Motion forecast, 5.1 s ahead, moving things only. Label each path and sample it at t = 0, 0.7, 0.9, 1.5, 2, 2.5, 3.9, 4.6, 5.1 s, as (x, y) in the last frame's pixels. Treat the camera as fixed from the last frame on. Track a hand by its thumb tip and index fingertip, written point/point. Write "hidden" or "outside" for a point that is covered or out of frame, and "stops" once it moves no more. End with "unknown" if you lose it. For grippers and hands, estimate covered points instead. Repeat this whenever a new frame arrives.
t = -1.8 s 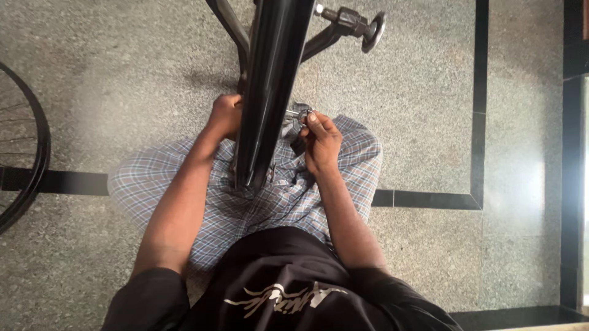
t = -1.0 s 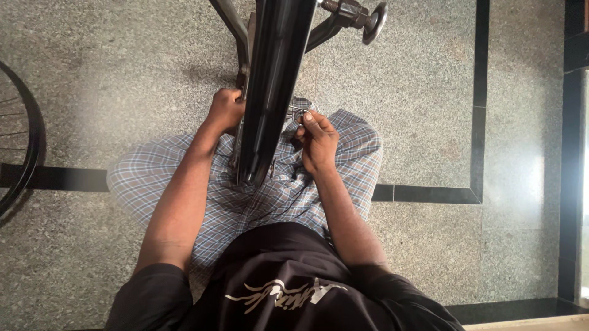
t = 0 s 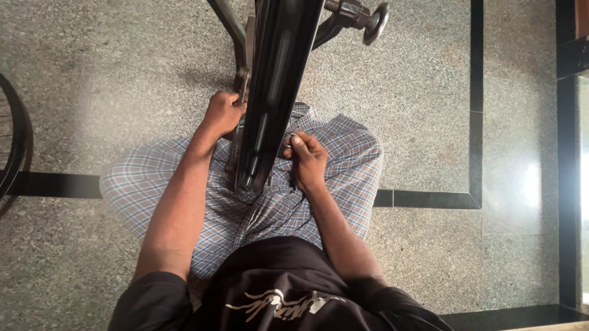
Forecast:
black spoked bicycle wheel: (275, 85) (275, 85) (275, 85) (266, 88) (261, 90) (261, 89) (258, 93) (269, 116) (293, 105)
small round metal spoke wrench: (290, 140) (289, 140) (287, 144) (274, 169) (272, 177) (268, 168) (268, 150) hidden hidden
left hand: (249, 103)/(242, 103) (248, 99)/(242, 100) (250, 97)/(242, 103) (251, 100)/(245, 103) (249, 104)/(245, 104) (251, 98)/(251, 96) (226, 192)/(241, 181) (185, 242)/(189, 174) (202, 229)/(213, 171)
right hand: (297, 138)/(293, 133) (295, 139)/(294, 129) (291, 142)/(290, 133) (263, 168)/(264, 165) (257, 203)/(265, 189) (247, 178)/(254, 168) (258, 158)/(265, 149) (258, 193)/(250, 157) (226, 171)/(276, 182)

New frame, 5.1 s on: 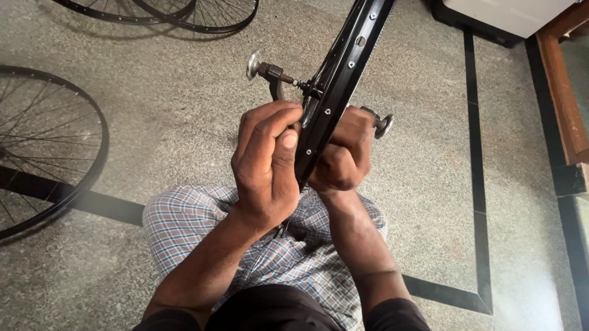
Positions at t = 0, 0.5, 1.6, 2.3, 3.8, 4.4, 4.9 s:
small round metal spoke wrench: hidden hidden (348, 109) (355, 102) (343, 139) hidden hidden
left hand: (292, 132)/(299, 112) (309, 144)/(305, 120) (306, 168)/(302, 148) (305, 155)/(306, 136) (306, 155)/(303, 137) (309, 151)/(299, 124) (301, 147)/(294, 123)
right hand: (291, 135)/(318, 145) (311, 157)/(315, 136) (342, 112)/(335, 91) (344, 114)/(350, 108) (344, 136)/(343, 123) (326, 147)/(320, 128) (314, 122)/(303, 126)

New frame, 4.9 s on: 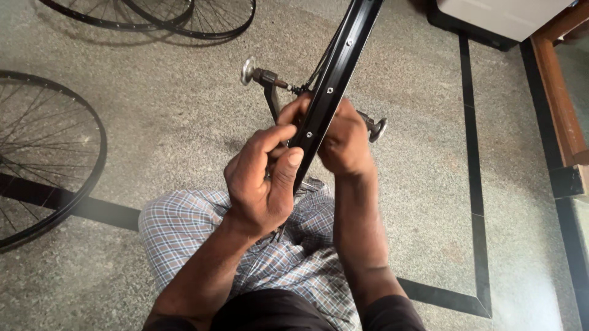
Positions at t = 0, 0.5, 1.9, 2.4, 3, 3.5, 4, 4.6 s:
black spoked bicycle wheel: (330, 92) (334, 92) (338, 101) (316, 128) (308, 145) (309, 152) stops
small round metal spoke wrench: hidden hidden hidden (326, 165) (315, 183) hidden hidden hidden
left hand: (297, 152)/(290, 128) (286, 148)/(290, 127) (280, 143)/(287, 128) (337, 90)/(326, 58) (291, 139)/(302, 144) (255, 186)/(252, 193) (262, 181)/(256, 188) (261, 186)/(262, 179)
right hand: (311, 127)/(299, 131) (317, 148)/(314, 131) (291, 159)/(312, 153) (325, 175)/(330, 170) (320, 179)/(318, 178) (313, 165)/(312, 160) (309, 160)/(310, 158) (308, 159)/(309, 158)

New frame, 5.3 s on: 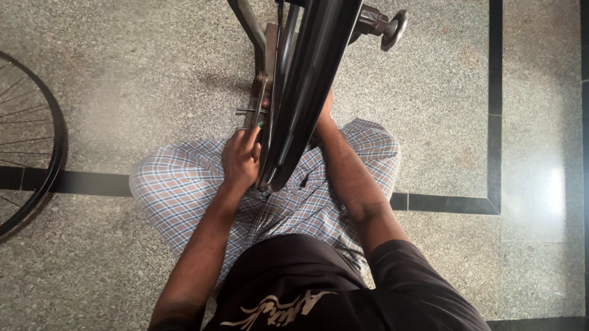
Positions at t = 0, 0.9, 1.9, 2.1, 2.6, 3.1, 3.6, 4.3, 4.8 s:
black spoked bicycle wheel: (307, 88) (307, 88) (307, 88) (307, 88) (307, 88) (307, 88) (307, 88) (305, 88) (296, 94)
left hand: (258, 143)/(257, 126) (264, 147)/(260, 131) (266, 148)/(264, 134) (268, 150)/(263, 135) (267, 149)/(264, 134) (266, 148)/(263, 133) (265, 149)/(263, 133) (266, 158)/(264, 144) (263, 187)/(254, 185)

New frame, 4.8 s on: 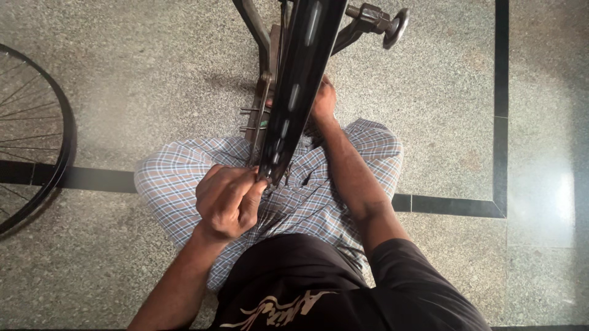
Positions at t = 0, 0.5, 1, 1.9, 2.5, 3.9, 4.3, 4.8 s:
black spoked bicycle wheel: (298, 86) (297, 87) (280, 88) (315, 57) (325, 51) (289, 95) (275, 102) (273, 104)
small round metal spoke wrench: hidden hidden (327, 90) hidden hidden hidden (298, 127) hidden
left hand: (265, 179)/(256, 176) (263, 175)/(263, 164) (257, 181)/(256, 174) (312, 154)/(305, 110) (329, 136)/(306, 76) (284, 140)/(274, 140) (296, 124)/(284, 98) (278, 138)/(277, 134)
right hand: (307, 83)/(308, 78) (309, 86)/(308, 79) (327, 89)/(328, 78) (313, 119)/(311, 109) (310, 125)/(316, 82) (285, 152)/(282, 143) (295, 133)/(293, 121) (279, 139)/(280, 130)

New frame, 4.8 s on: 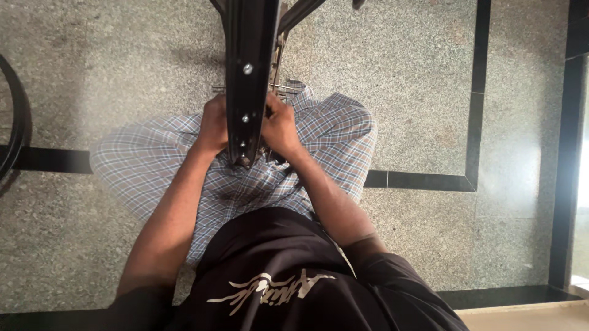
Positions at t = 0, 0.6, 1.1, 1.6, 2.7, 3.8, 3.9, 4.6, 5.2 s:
black spoked bicycle wheel: (248, 75) (246, 76) (260, 75) (266, 70) (271, 69) stops
left hand: (249, 109)/(249, 106) (259, 117)/(247, 107) (229, 141)/(248, 133) (263, 117)/(260, 98) (240, 88)/(235, 62) unknown
right hand: (251, 110)/(253, 101) (261, 125)/(258, 116) (244, 176)/(250, 166) (255, 149)/(252, 142) (270, 94)/(270, 91) (281, 93)/(284, 96) stops

